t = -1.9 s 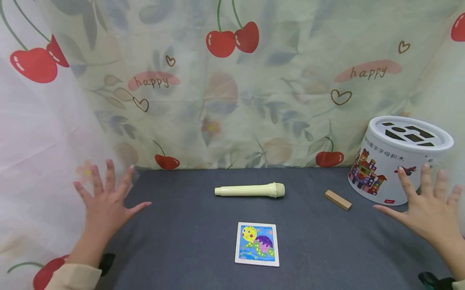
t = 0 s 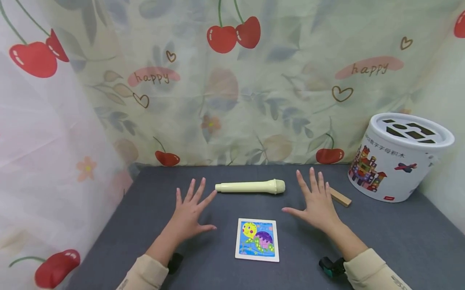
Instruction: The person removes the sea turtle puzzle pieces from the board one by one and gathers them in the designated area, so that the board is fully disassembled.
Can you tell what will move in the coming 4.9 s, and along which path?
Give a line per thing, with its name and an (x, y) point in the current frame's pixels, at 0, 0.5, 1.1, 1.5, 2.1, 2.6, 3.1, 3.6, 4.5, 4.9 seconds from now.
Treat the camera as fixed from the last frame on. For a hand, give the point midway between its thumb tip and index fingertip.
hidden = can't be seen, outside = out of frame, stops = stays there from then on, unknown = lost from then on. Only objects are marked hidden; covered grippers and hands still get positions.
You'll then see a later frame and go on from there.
left hand: (217, 207) (241, 232) (249, 238) (248, 241) (248, 243) stops

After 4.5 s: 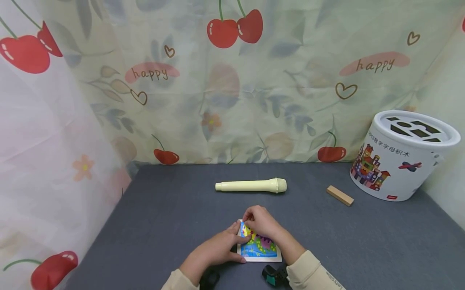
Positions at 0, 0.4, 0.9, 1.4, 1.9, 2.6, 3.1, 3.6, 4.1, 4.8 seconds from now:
blue and yellow corner puzzle piece with turtle face: (246, 228) (247, 227) (248, 227) (258, 221) (280, 218) (291, 220) (288, 219) (288, 219) (288, 220) hidden
right hand: (244, 220) (245, 220) (246, 219) (257, 214) (276, 211) (287, 212) (285, 212) (285, 214) (282, 209) (257, 219)

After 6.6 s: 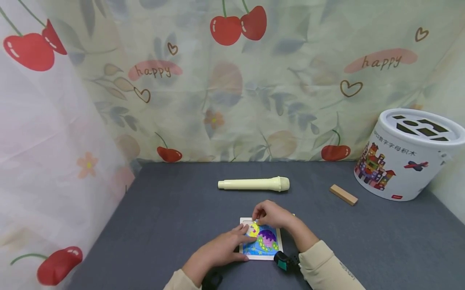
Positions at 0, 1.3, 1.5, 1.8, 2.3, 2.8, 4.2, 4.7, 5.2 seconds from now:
blue and yellow edge puzzle piece: (259, 225) (257, 224) (257, 225) (262, 223) (276, 221) (292, 215) (304, 217) stops
right hand: (255, 219) (260, 219) (259, 219) (263, 217) (276, 213) (291, 208) (302, 212) stops

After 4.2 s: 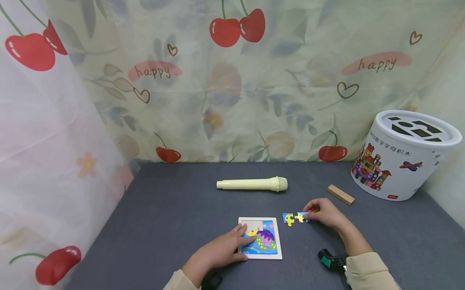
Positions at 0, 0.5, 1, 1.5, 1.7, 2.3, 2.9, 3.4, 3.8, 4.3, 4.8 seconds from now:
right hand: (300, 212) (300, 213) (300, 213) (284, 210) (275, 213) (265, 221) (266, 220) (264, 220) (264, 221) (264, 218) (263, 217)

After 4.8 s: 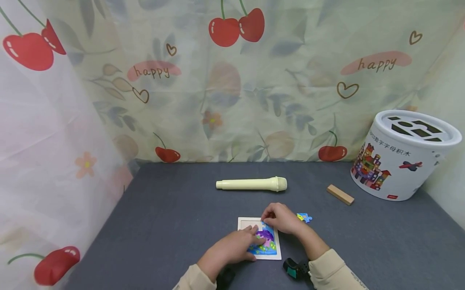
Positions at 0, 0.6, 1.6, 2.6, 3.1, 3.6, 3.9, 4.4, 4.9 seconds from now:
blue corner puzzle piece with pink spot and purple tab: (267, 226) (267, 224) (281, 221) (315, 218) stops
right hand: (263, 217) (266, 219) (278, 213) (310, 210) (314, 210) (314, 210) (313, 211) (314, 216) (314, 216)

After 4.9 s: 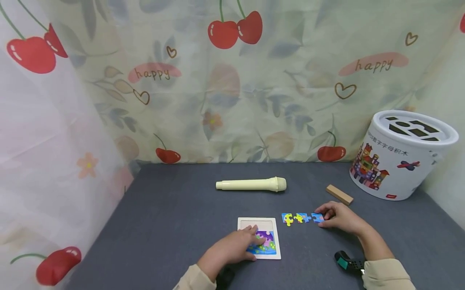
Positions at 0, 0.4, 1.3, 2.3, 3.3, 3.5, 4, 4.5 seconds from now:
right hand: (313, 216) (312, 209) (262, 217) (247, 231) (248, 229) (248, 229) stops

